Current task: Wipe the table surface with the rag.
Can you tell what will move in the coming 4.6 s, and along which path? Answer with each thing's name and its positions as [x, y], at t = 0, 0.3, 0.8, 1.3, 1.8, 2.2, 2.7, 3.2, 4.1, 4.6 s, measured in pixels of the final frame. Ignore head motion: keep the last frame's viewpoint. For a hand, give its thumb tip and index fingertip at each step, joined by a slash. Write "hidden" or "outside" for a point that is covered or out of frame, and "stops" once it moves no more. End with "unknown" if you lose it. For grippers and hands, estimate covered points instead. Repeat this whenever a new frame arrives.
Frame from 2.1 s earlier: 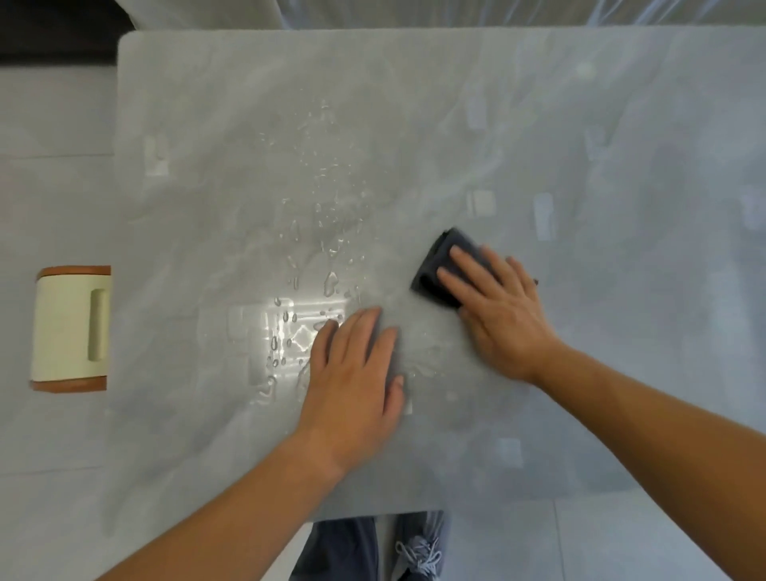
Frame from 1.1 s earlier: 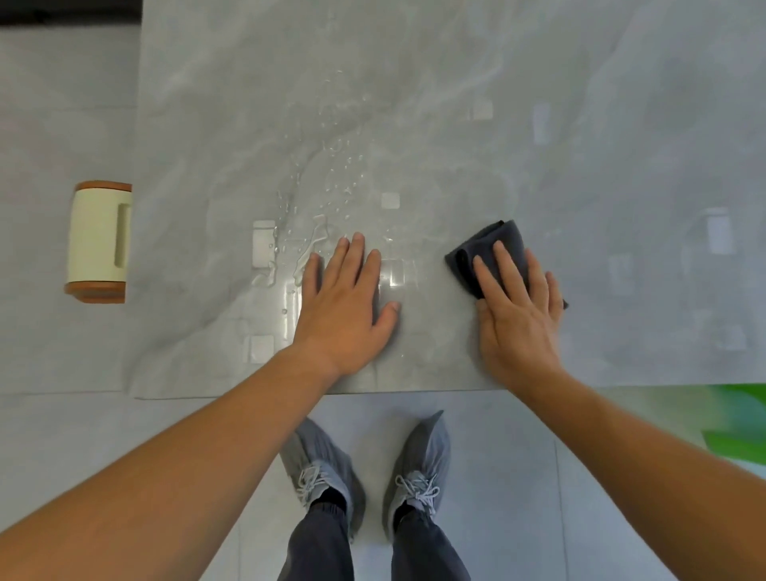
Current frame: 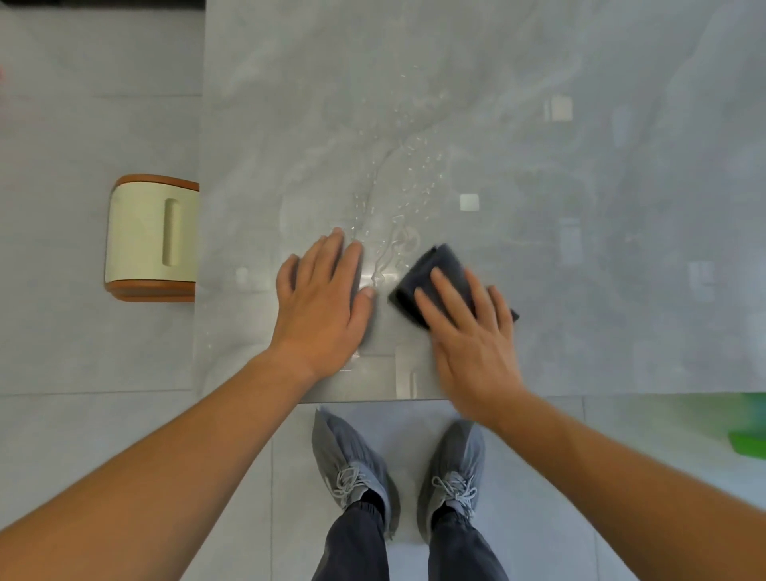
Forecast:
dark gray rag: [440, 291] [426, 253] [432, 191] [449, 153] [453, 75] [434, 40] outside outside outside [374, 79]
left hand: [364, 285]/[354, 242] [335, 253]/[321, 213] [329, 251]/[322, 214] [327, 235]/[322, 207] [330, 137]/[315, 99] [335, 88]/[317, 56] [338, 90]/[320, 60] [329, 84]/[316, 57] [310, 103]/[294, 80] [305, 161]/[290, 130]
right hand: [439, 333]/[425, 287] [413, 289]/[411, 246] [413, 219]/[418, 179] [434, 179]/[438, 140] [437, 104]/[441, 65] [426, 75]/[420, 42] [410, 2]/outside [371, 9]/outside [351, 20]/outside [371, 118]/[361, 82]

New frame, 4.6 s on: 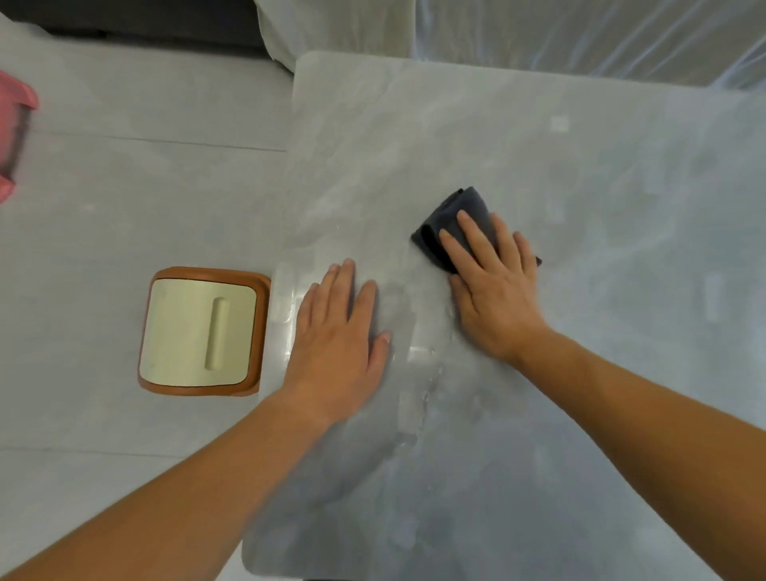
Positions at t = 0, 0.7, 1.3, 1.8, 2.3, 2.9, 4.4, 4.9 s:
dark gray rag: [463, 234] [452, 368] [463, 422] [439, 458] [388, 385] [383, 243] [339, 166] [347, 203]
left hand: [387, 326]/[369, 280] [367, 425]/[354, 366] [358, 511]/[342, 444] [348, 515]/[339, 445] [290, 434]/[288, 378] [303, 342]/[297, 298] [330, 289]/[305, 239] [322, 368]/[307, 312]
right hand: [456, 273]/[447, 231] [452, 407]/[440, 361] [463, 463]/[450, 410] [432, 497]/[427, 448] [370, 424]/[378, 374] [365, 278]/[370, 234] [351, 200]/[327, 170] [357, 235]/[337, 199]

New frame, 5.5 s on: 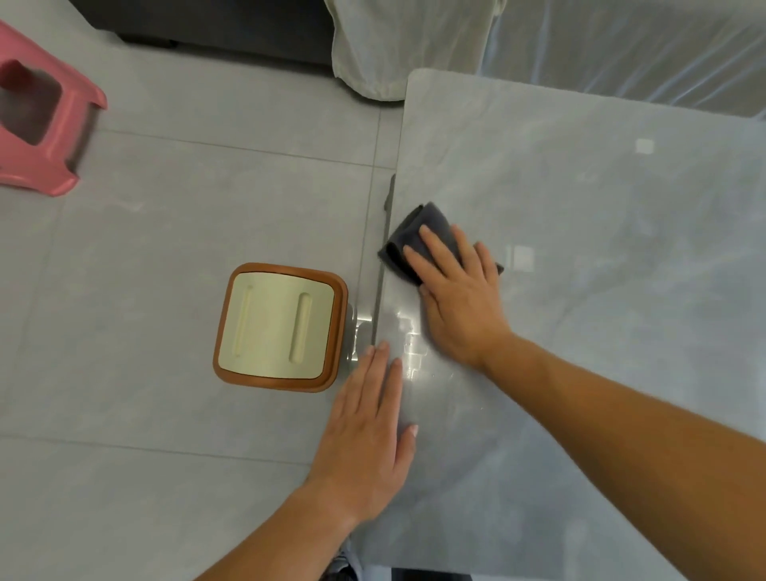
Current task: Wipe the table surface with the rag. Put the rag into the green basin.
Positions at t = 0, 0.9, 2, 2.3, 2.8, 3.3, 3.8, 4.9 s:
dark gray rag: [429, 248] [475, 366] [447, 487] [414, 393] [530, 495] [451, 518] [596, 552] outside
left hand: [413, 420]/[395, 357] [401, 476]/[386, 410] [400, 544]/[359, 473] [394, 553]/[354, 475] [394, 560]/[354, 480] [407, 556]/[366, 483] outside/[523, 539] outside
right hand: [424, 285]/[411, 247] [464, 405]/[461, 357] [456, 531]/[427, 493] [406, 431]/[394, 387] [513, 535]/[516, 481] [449, 568]/[439, 519] [602, 559]/[637, 519] outside

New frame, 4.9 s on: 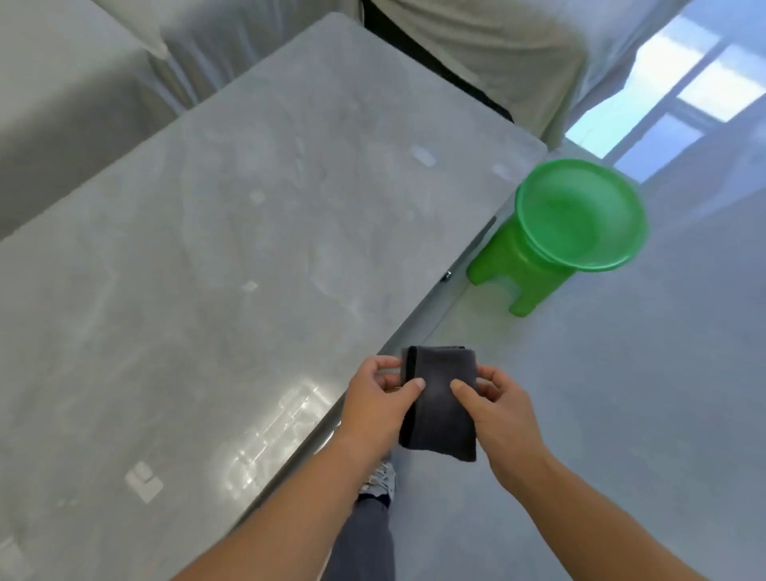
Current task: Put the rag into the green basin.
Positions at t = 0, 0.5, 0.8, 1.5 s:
dark gray rag: [439, 401] [546, 252] [559, 248] [553, 253]
left hand: [421, 381]/[403, 365] [531, 243]/[533, 230] [546, 242]/[554, 225] [542, 251]/[551, 230]
right hand: [454, 383]/[461, 374] [563, 252]/[582, 232] [560, 260]/[572, 240] [552, 264]/[569, 248]

